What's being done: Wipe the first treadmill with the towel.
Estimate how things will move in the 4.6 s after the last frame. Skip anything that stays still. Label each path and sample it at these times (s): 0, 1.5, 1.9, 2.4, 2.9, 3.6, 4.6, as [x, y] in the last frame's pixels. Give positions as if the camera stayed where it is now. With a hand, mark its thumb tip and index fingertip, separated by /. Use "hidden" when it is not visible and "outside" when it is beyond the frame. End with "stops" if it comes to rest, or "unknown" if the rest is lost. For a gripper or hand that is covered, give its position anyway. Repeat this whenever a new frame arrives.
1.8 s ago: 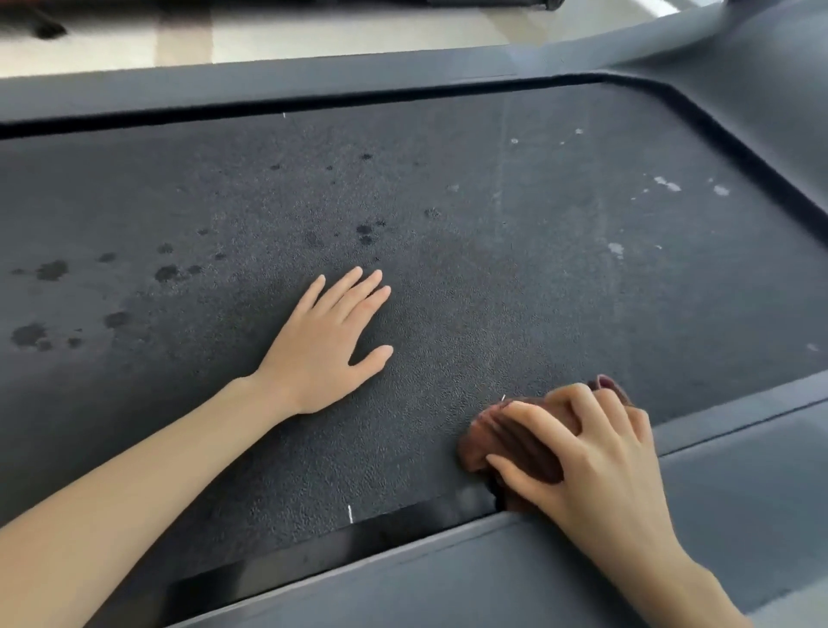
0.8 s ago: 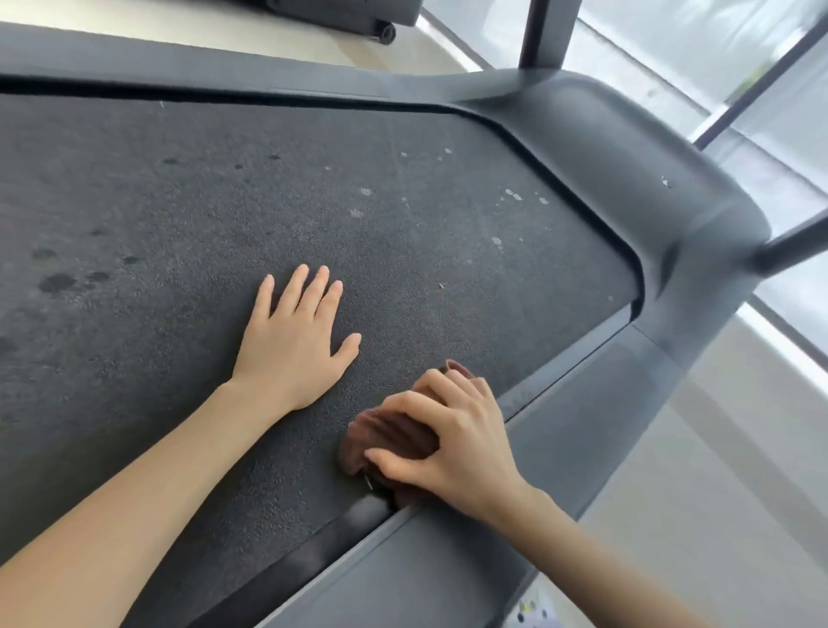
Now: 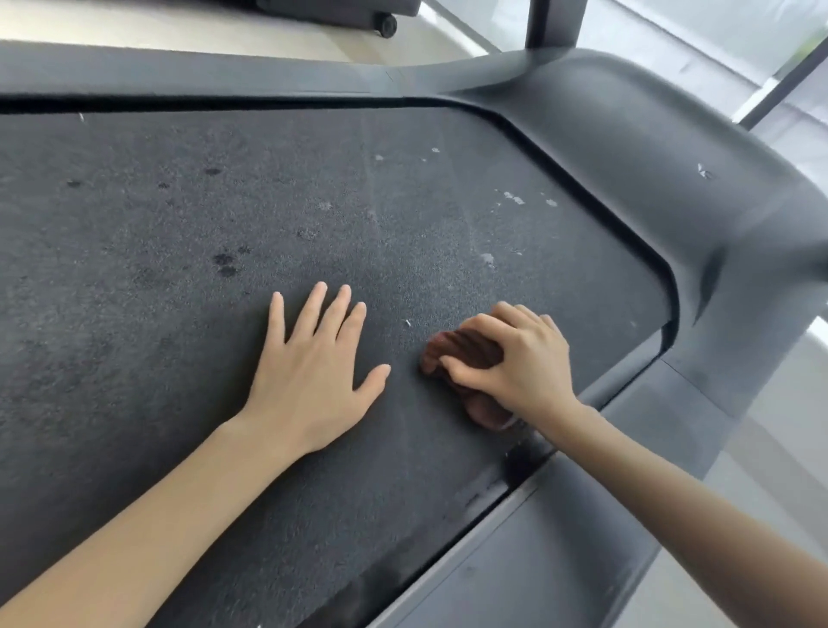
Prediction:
reddish-brown towel: [472, 363] [522, 258] [600, 322] [572, 222] [612, 275] [541, 340] outside
left hand: [382, 365]/[349, 317] [455, 336]/[427, 291] [517, 309]/[492, 271] [509, 315]/[487, 280] [508, 316]/[486, 280] [475, 333]/[460, 294] outside
right hand: [443, 356]/[462, 340] [507, 252]/[519, 241] [588, 315]/[591, 303] [559, 212]/[575, 207] [599, 267]/[603, 257] [524, 329]/[531, 320] outside

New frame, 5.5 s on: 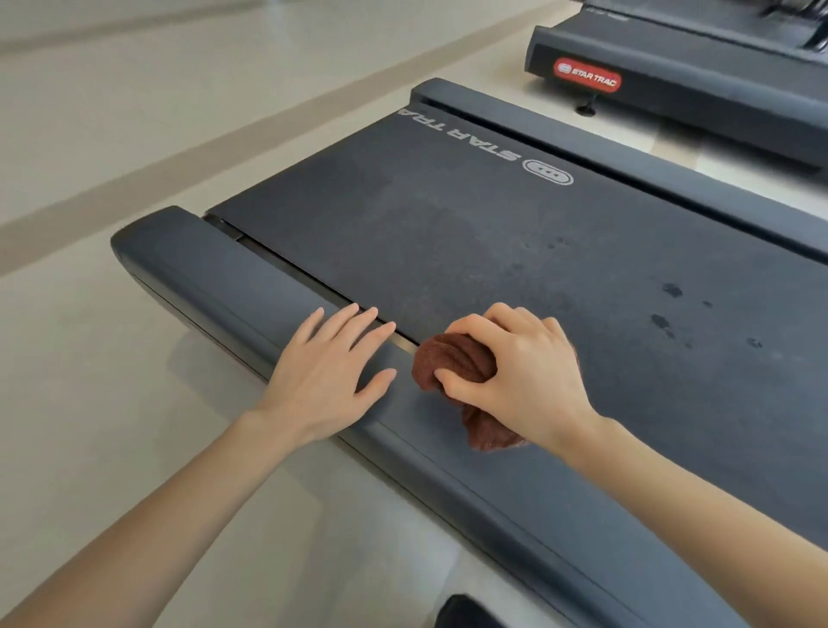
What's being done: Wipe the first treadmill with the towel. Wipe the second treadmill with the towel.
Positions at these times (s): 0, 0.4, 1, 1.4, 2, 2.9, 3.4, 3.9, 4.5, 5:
reddish-brown towel: [466, 375] [364, 297] [249, 188] outside hidden hidden hidden hidden outside outside
left hand: [387, 370]/[381, 336] [293, 316]/[288, 296] [152, 205]/[165, 195] outside unknown
right hand: [441, 366]/[448, 341] [341, 289]/[349, 275] [224, 178]/[245, 175] outside unknown

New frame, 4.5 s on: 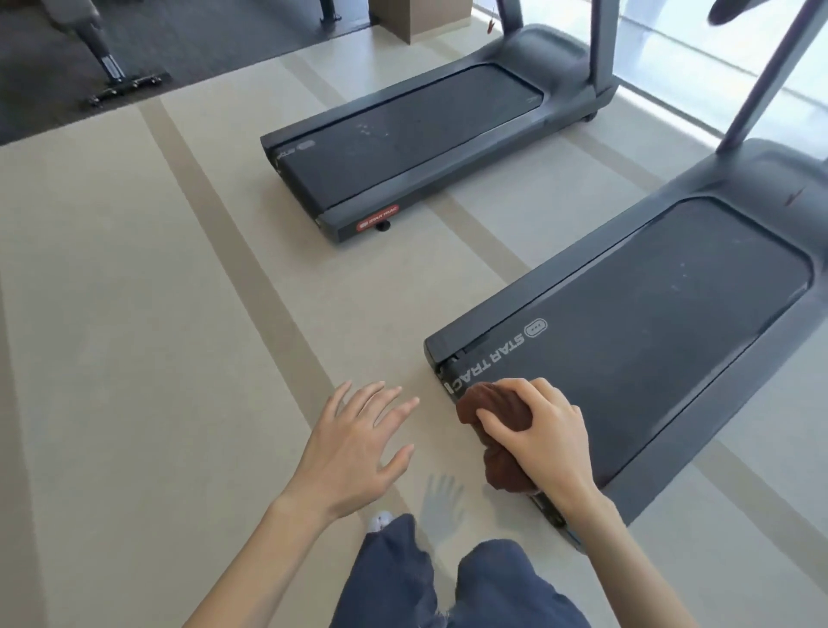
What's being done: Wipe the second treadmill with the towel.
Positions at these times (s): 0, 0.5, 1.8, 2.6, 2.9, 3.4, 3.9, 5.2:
reddish-brown towel: [502, 422] [453, 342] [421, 170] [478, 247] [469, 272] [463, 352] [482, 385] [510, 409]
left hand: [409, 446]/[410, 407] [372, 346]/[387, 326] [413, 140]/[435, 150] [506, 189]/[521, 208] [505, 232]/[514, 250] [492, 333]/[498, 346] [490, 362]/[499, 376] [498, 362]/[509, 375]
right hand: [486, 410]/[489, 392] [441, 328]/[454, 325] [425, 155]/[440, 172] [489, 239]/[494, 256] [480, 268]/[480, 284] [473, 348]/[469, 361] [490, 384]/[489, 393] [517, 403]/[518, 416]

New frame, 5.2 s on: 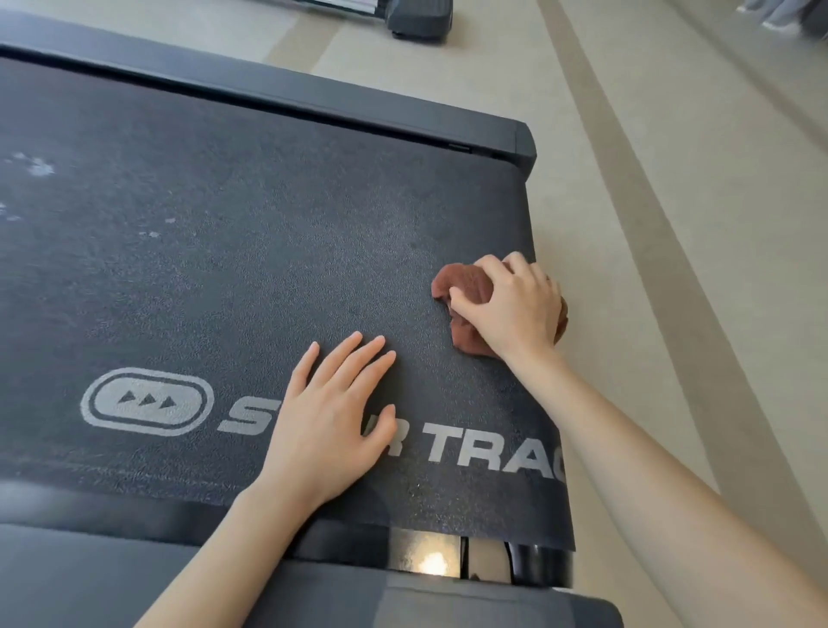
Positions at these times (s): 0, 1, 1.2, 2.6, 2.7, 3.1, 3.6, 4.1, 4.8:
reddish-brown towel: [474, 298] [400, 425] [403, 464] [380, 276] [373, 240] [349, 215] [277, 386] [274, 390] [172, 320]
left hand: [390, 405]/[391, 357] [294, 376]/[291, 325] [289, 366]/[286, 316] [283, 321]/[284, 281] [284, 322]/[283, 282] [257, 330]/[254, 287] [134, 390]/[128, 337] [134, 392]/[109, 336] outside
right hand: [453, 287]/[473, 272] [374, 417]/[394, 389] [374, 454]/[396, 431] [352, 269]/[378, 257] [346, 235]/[371, 223] [325, 210]/[347, 194] [238, 396]/[257, 365] [243, 393]/[258, 360] [136, 319]/[159, 290]

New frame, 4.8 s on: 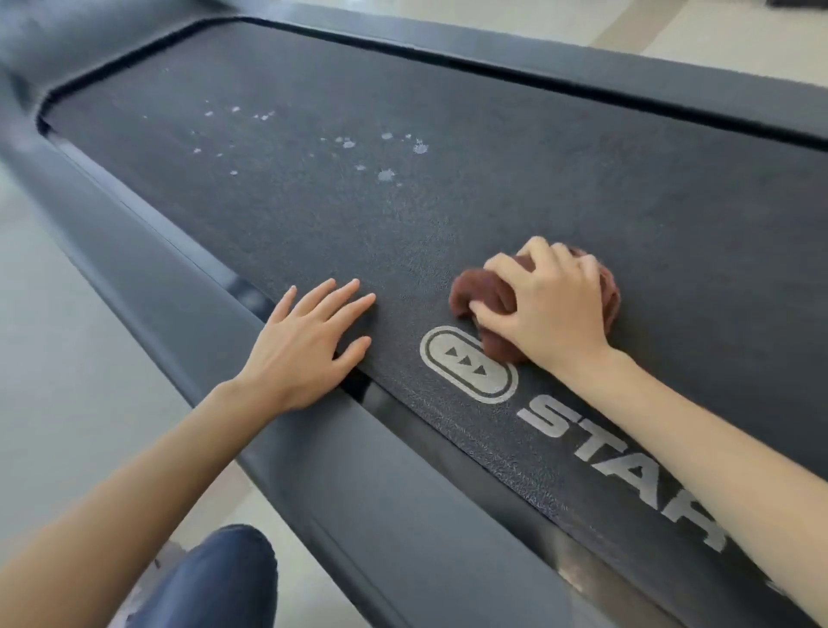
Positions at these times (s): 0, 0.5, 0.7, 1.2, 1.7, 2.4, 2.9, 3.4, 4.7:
reddish-brown towel: [498, 300] [435, 226] [434, 209] [395, 274] [365, 322] [516, 158] [539, 257] [442, 191] [431, 123]
left hand: [367, 337]/[373, 294] [341, 260]/[362, 230] [347, 259]/[366, 226] [328, 251]/[350, 229] [321, 251]/[343, 227] [374, 263]/[390, 235] [405, 248]/[422, 219] [312, 230]/[323, 201] [289, 203]/[309, 182]
right hand: [476, 291]/[495, 271] [414, 217]/[435, 200] [412, 203]/[437, 187] [371, 260]/[401, 251] [349, 314]/[372, 295] [492, 144]/[519, 130] [517, 246]/[534, 238] [424, 183]/[446, 172] [412, 113]/[435, 102]

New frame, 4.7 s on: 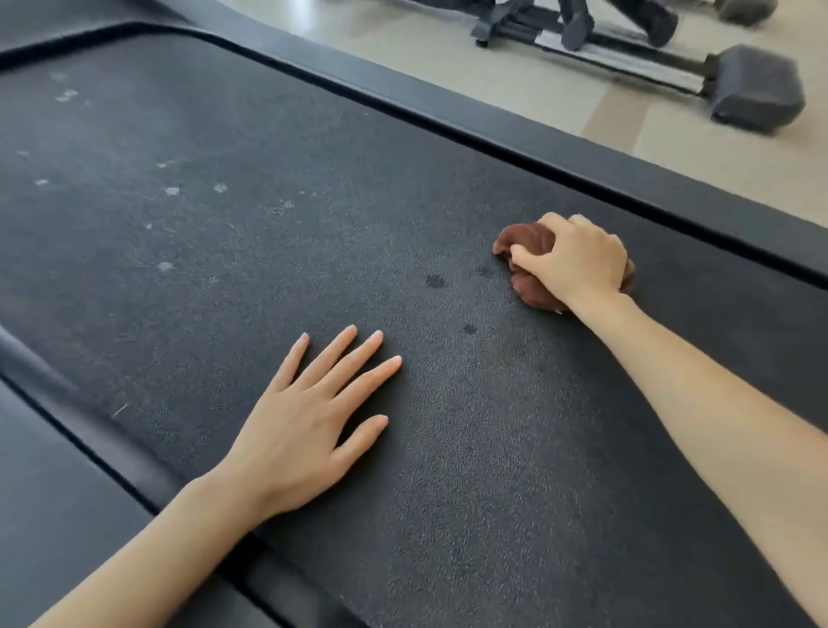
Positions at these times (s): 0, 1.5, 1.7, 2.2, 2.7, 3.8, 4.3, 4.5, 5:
reddish-brown towel: [536, 256] [333, 508] [356, 415] [425, 231] [335, 430] [226, 431] [238, 272] [249, 406] [259, 279]
left hand: [383, 411]/[396, 357] [243, 381]/[270, 312] [242, 380]/[267, 313] [261, 370]/[274, 322] [258, 372]/[274, 321] [141, 358]/[160, 309] [125, 352]/[148, 292] [136, 341]/[140, 291] [129, 344]/[145, 302]
right hand: [514, 243]/[537, 228] [308, 491]/[344, 460] [329, 400]/[362, 380] [396, 220]/[429, 204] [309, 424]/[334, 395] [195, 423]/[232, 394] [204, 268]/[243, 243] [226, 408]/[256, 370] [227, 275]/[262, 256]

